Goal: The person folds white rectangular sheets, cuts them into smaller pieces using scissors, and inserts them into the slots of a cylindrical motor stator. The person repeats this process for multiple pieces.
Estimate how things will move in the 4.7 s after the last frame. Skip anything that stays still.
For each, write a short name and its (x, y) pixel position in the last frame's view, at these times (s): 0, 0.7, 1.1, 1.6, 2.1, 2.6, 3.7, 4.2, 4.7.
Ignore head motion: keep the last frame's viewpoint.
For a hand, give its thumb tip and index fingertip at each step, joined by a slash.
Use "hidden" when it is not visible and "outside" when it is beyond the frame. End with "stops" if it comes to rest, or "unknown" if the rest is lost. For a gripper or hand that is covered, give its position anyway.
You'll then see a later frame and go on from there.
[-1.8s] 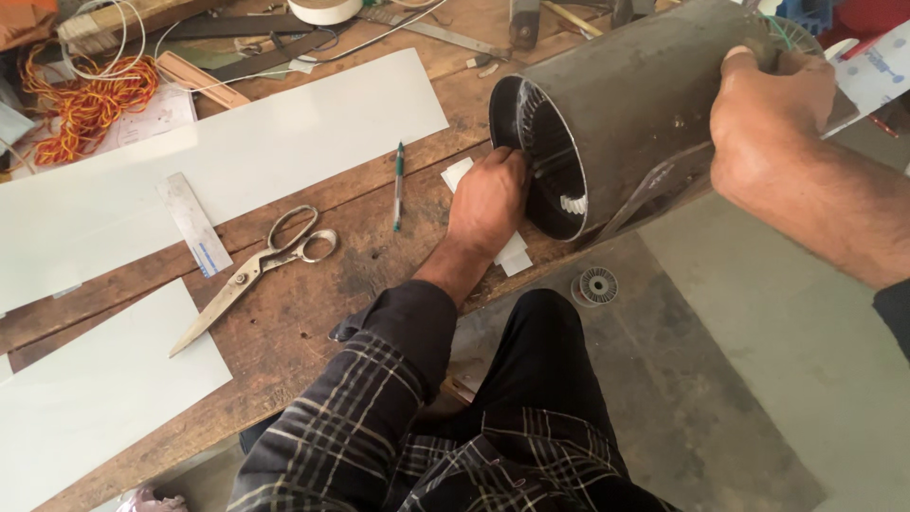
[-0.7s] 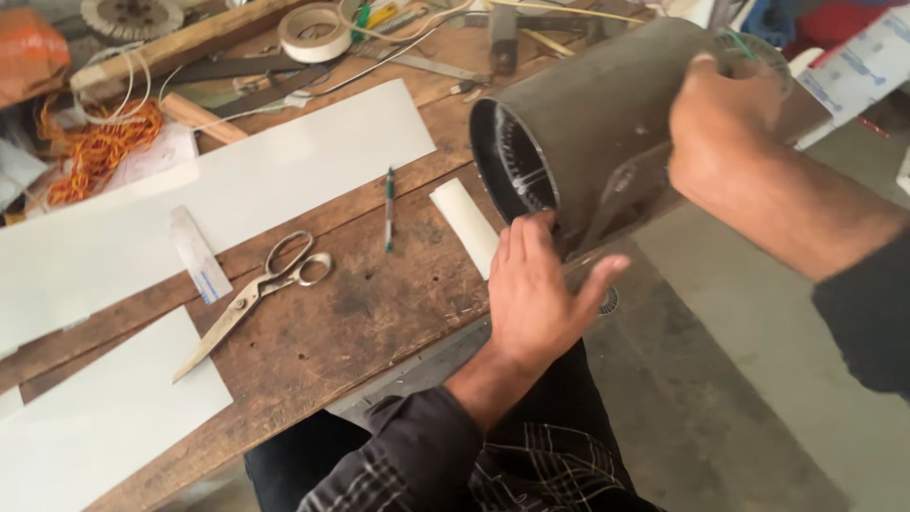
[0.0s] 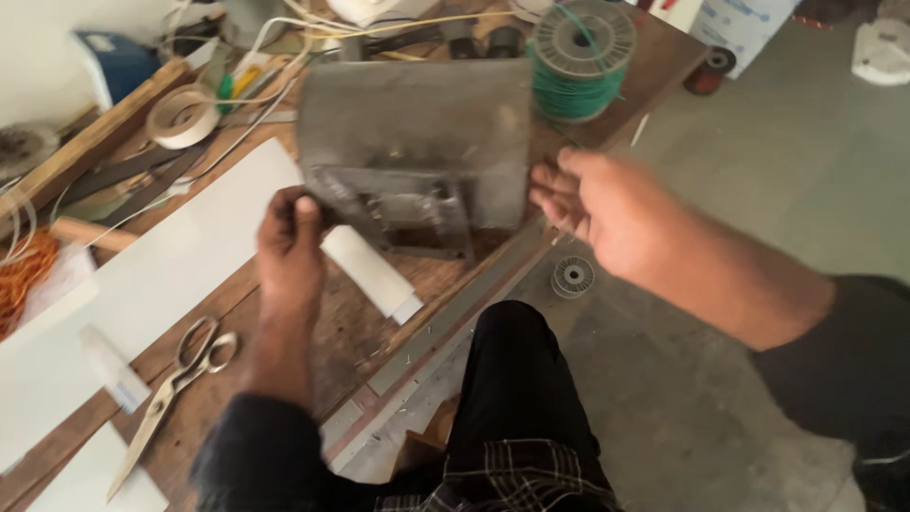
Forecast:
grey cylindrical motor stator: (415, 154) (391, 151) (394, 148) (393, 150) (416, 159) (456, 136) (413, 142) stops
left hand: (308, 195)/(318, 194) (335, 195)/(335, 176) (331, 148)/(361, 130) (350, 151)/(368, 139) (320, 154)/(352, 132) (335, 184)/(369, 176) (328, 320)/(296, 278) (339, 323)/(310, 276) (340, 329)/(313, 294)
right hand: (566, 160)/(556, 166) (493, 171)/(487, 162) (492, 176)/(488, 171) (492, 173)/(490, 168) (503, 190)/(489, 174) (523, 56)/(510, 53) (508, 32)/(507, 27) (500, 31)/(499, 28) (503, 34)/(500, 31)

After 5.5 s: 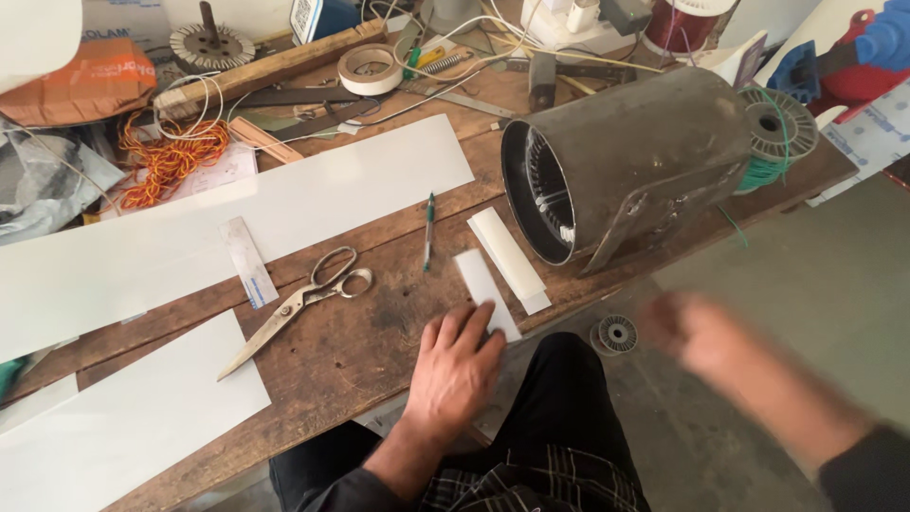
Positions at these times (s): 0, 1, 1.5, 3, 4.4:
small white paper strip: (486, 293) (475, 415) (461, 418) (478, 411) (478, 390)
left hand: (496, 355)/(497, 330) (407, 394)/(409, 378) (420, 388)/(414, 387) (440, 384)/(440, 386) (429, 365)/(420, 362)
right hand: (648, 303)/(631, 295) (445, 365)/(433, 382) (436, 385)/(431, 393) (456, 385)/(451, 387) (446, 368)/(443, 367)

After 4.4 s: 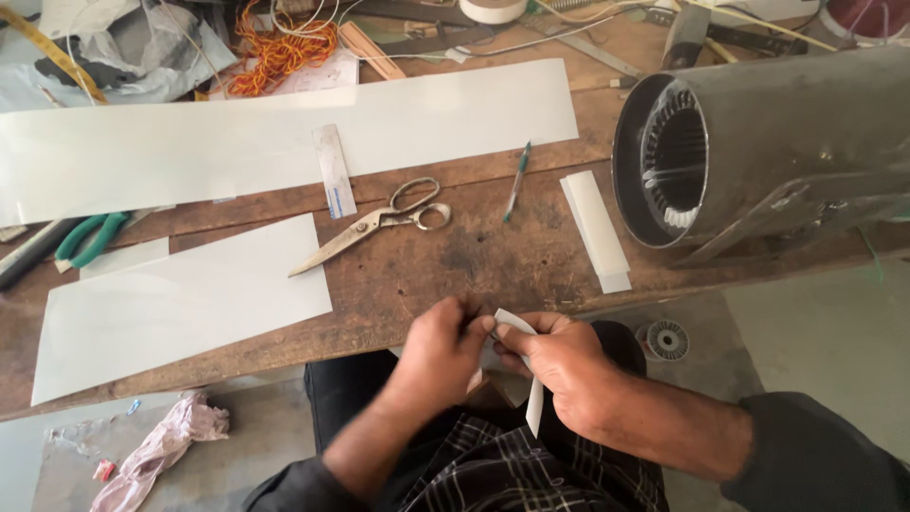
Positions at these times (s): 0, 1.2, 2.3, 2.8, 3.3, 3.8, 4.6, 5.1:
small white paper strip: (530, 361) (529, 354) (470, 295) (524, 351) (533, 352) (540, 359) (538, 353) (546, 359)
left hand: (486, 322)/(477, 317) (484, 322)/(486, 327) (420, 302)/(427, 290) (488, 294)/(482, 293) (494, 318)/(489, 317) (499, 317)/(499, 324) (501, 315)/(501, 318) (498, 312)/(487, 307)
right hand: (500, 329)/(496, 328) (507, 320)/(500, 321) (572, 260)/(566, 274) (510, 294)/(500, 303) (512, 320)/(506, 322) (513, 325)/(513, 326) (517, 323)/(515, 322) (509, 327)/(503, 327)

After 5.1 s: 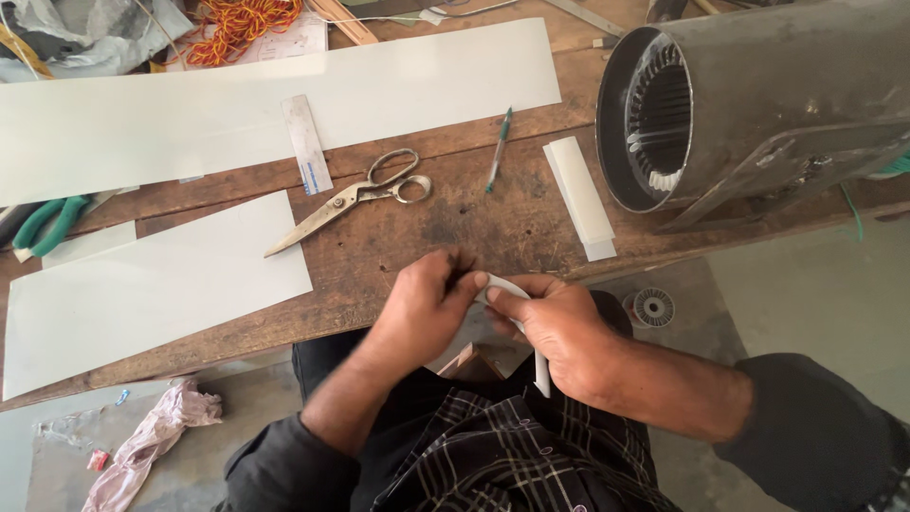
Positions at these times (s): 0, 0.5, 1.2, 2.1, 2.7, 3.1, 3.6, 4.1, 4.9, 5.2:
small white paper strip: (529, 324) (528, 323) (524, 326) (522, 306) (513, 276) (461, 313) (446, 315) (451, 292) (480, 269) (485, 263)
large metal scissors: (354, 193) (354, 193) (354, 193) (354, 193) (354, 193) (354, 193) (354, 193) (342, 183) (446, 241) (442, 236)
left hand: (480, 279)/(469, 275) (483, 278)/(473, 274) (479, 287)/(469, 282) (476, 272)/(466, 266) (438, 252)/(448, 246) (452, 249)/(457, 249) (443, 248)/(431, 240) (369, 193)/(345, 164) (485, 250)/(461, 234) (493, 244)/(465, 226)
right hand: (492, 294)/(486, 295) (496, 290)/(488, 290) (495, 294)/(486, 295) (498, 277)/(488, 276) (545, 274)/(537, 287) (529, 276)/(520, 288) (500, 287)/(494, 295) (504, 271)/(498, 293) (507, 259)/(498, 276) (510, 262)/(498, 276)

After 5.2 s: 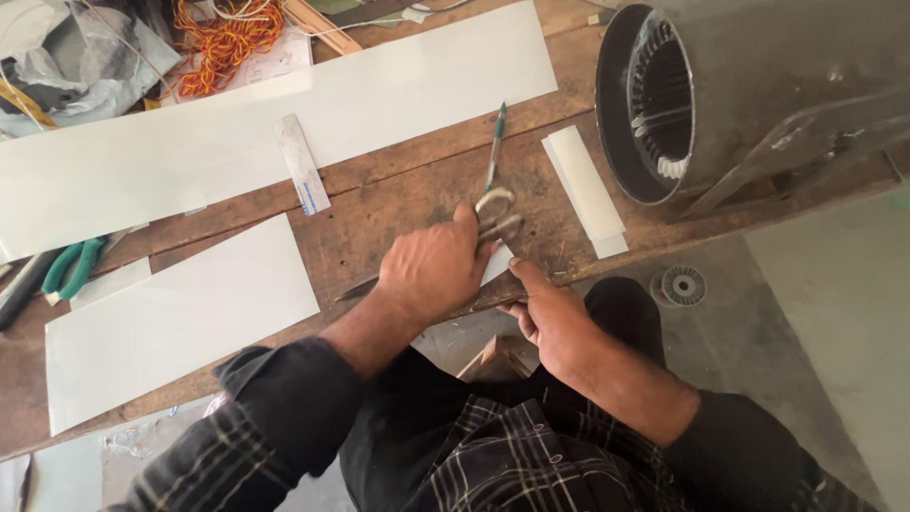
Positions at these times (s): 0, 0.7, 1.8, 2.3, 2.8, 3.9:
small white paper strip: (492, 269) (493, 264) (485, 276) (472, 268) stops
large metal scissors: (441, 250) (445, 254) (407, 256) (361, 313) (361, 315) (354, 300)
left hand: (494, 254)/(464, 236) (492, 243)/(461, 229) (470, 267)/(421, 236) (401, 298)/(375, 290) (398, 291)/(371, 275) (395, 276)/(367, 265)
right hand: (518, 265)/(508, 280) (517, 264)/(511, 278) (454, 289)/(454, 299) (434, 289)/(438, 298) (429, 295)/(430, 303) (426, 294)/(428, 300)

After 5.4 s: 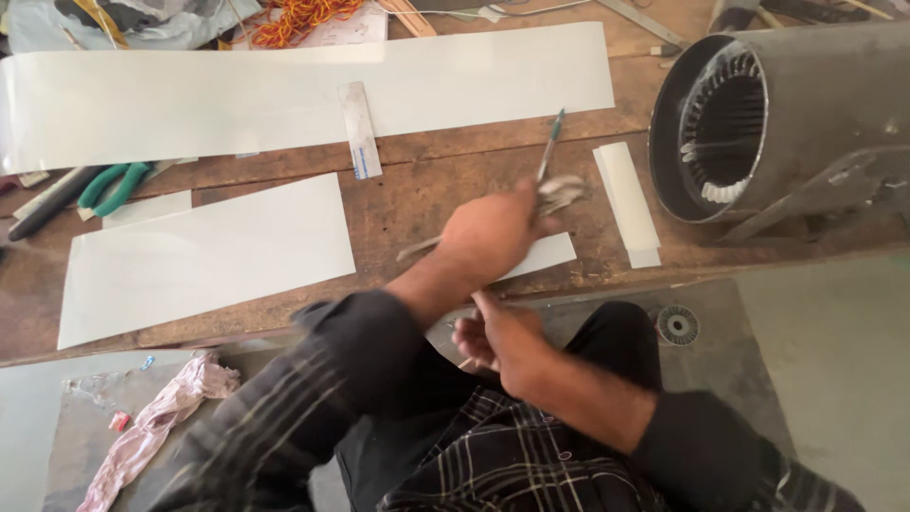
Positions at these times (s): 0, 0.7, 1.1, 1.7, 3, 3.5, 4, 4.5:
small white paper strip: (529, 260) (515, 250) (515, 249) (514, 249) (526, 265) (523, 268) (521, 266) (489, 274)
large metal scissors: (500, 219) (407, 269) (402, 264) (403, 259) (486, 256) (483, 243) (481, 241) (403, 198)
left hand: (549, 227)/(522, 209) (451, 261)/(427, 242) (449, 257)/(426, 238) (451, 242)/(426, 217) (529, 252)/(506, 236) (533, 245)/(508, 229) (529, 234)/(504, 220) (450, 238)/(454, 212)
right hand: (474, 284)/(472, 311) (470, 279)/(464, 302) (469, 276)/(466, 306) (467, 278)/(465, 307) (545, 270)/(536, 300) (546, 268)/(538, 299) (546, 268)/(537, 299) (544, 270)/(536, 286)

